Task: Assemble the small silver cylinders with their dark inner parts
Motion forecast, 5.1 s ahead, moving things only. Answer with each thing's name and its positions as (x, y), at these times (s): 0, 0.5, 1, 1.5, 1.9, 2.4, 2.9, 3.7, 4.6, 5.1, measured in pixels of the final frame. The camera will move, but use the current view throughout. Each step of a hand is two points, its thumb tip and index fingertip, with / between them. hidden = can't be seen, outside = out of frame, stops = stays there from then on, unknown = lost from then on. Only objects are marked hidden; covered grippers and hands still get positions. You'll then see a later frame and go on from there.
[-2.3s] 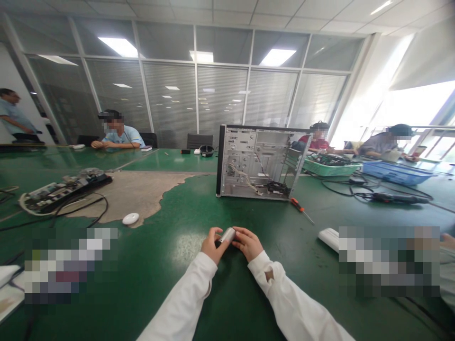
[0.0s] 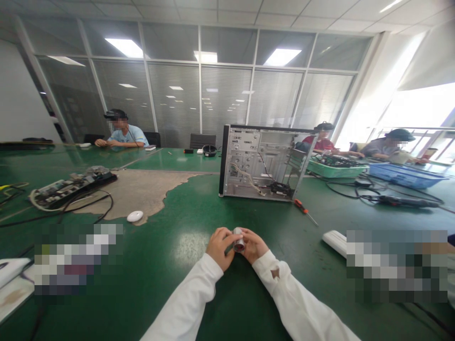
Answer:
small silver cylinder: (238, 240) (236, 236) (231, 239) (231, 239) (231, 239) (232, 241) (228, 237) stops
left hand: (234, 249)/(242, 237) (236, 250)/(233, 231) (228, 250)/(228, 240) (228, 249)/(228, 240) (228, 249)/(228, 241) (235, 252)/(232, 239) (230, 247)/(226, 236) (226, 244)/(222, 233) stops
right hand: (242, 233)/(239, 230) (238, 238)/(241, 228) (233, 248)/(231, 230) (232, 248)/(229, 233) (231, 248)/(229, 233) (237, 238)/(233, 237) (245, 231)/(242, 230) (244, 240)/(241, 236) (243, 240)/(237, 239) (257, 229)/(256, 222)

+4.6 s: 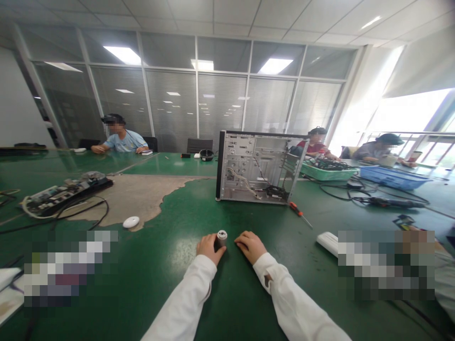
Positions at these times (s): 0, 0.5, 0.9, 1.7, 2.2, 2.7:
small silver cylinder: (222, 239) (222, 239) (222, 241) (231, 249) (387, 318) (371, 282)
left hand: (223, 248)/(218, 238) (221, 250)/(219, 237) (186, 230)/(189, 225) (220, 243)/(223, 237) stops
right hand: (240, 243)/(234, 243) (253, 233)/(252, 226) (268, 224)/(264, 225) (232, 258)/(228, 241) (365, 314)/(378, 297) (348, 305)/(348, 281)

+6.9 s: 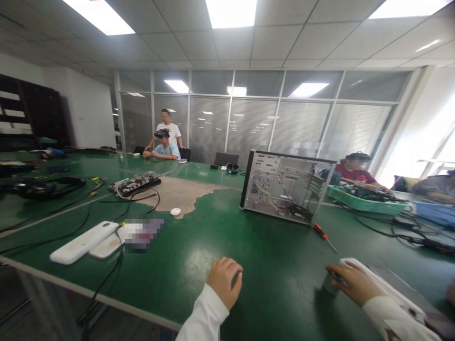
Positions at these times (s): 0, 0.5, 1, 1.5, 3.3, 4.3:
small silver cylinder: (332, 281) (247, 241) (248, 237) (248, 236) (260, 249) (256, 243)
left hand: (238, 275)/(243, 275) (247, 255)/(243, 242) (249, 248)/(244, 241) (248, 242)/(244, 235) (256, 254)/(267, 245) (258, 256)/(252, 240)
right hand: (337, 278)/(327, 270) (248, 243)/(248, 233) (248, 240)/(248, 232) (255, 236)/(256, 234) (256, 236)/(252, 237) (257, 237)/(260, 232)

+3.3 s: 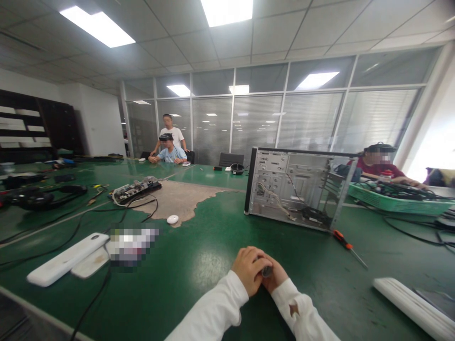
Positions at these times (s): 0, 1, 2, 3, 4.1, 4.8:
small silver cylinder: (266, 270) (261, 260) (251, 251) (257, 252) (258, 254) (253, 256)
left hand: (261, 277)/(275, 265) (264, 277)/(257, 255) (251, 262)/(250, 249) (251, 259)/(256, 248) (262, 271)/(257, 254) (252, 264)/(253, 252)
right hand: (260, 252)/(256, 252) (261, 253)/(266, 246) (254, 259)/(251, 249) (263, 252)/(263, 248) (265, 253)/(267, 244) (256, 262)/(251, 252)

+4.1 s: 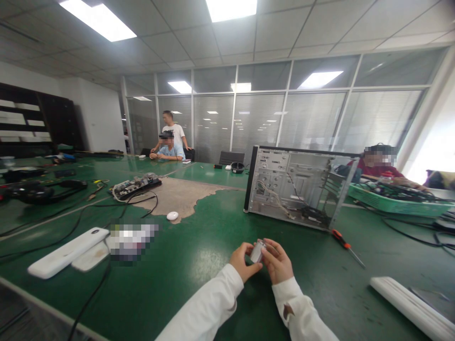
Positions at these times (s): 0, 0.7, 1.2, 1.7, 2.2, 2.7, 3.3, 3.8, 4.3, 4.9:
small silver cylinder: (257, 251) (252, 252) (246, 252) (254, 260) (254, 257) (243, 247) (242, 247) (242, 248) (243, 248) (274, 292)
left hand: (260, 268)/(255, 251) (251, 260)/(252, 249) (250, 258)/(252, 249) (259, 274)/(256, 259) (257, 272)/(254, 255) (244, 258)/(241, 243) (244, 258)/(241, 243) (244, 258)/(241, 243) (245, 260)/(244, 245) (245, 262)/(255, 254)
right hand: (264, 250)/(266, 242) (254, 259)/(250, 249) (254, 260)/(246, 251) (257, 255)/(254, 252) (265, 248)/(263, 246) (268, 258)/(265, 257) (276, 247)/(275, 244) (275, 247)/(272, 245) (265, 255)/(262, 241) (278, 297)/(269, 276)

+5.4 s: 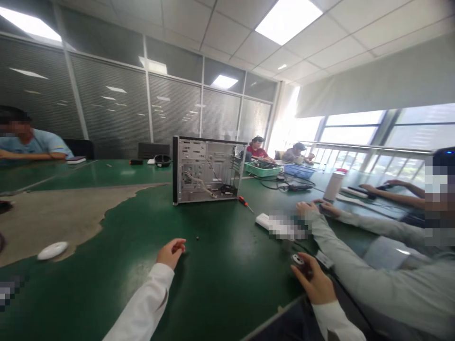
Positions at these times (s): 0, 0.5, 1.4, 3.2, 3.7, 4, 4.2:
small silver cylinder: (299, 264) (294, 250) (294, 250) (294, 250) hidden hidden hidden
left hand: (181, 250)/(186, 242) (181, 249)/(185, 242) (177, 251)/(182, 243) (175, 259)/(181, 248) (174, 261)/(181, 250) stops
right hand: (296, 267)/(299, 256) (295, 256)/(298, 244) (199, 247)/(192, 247) unknown

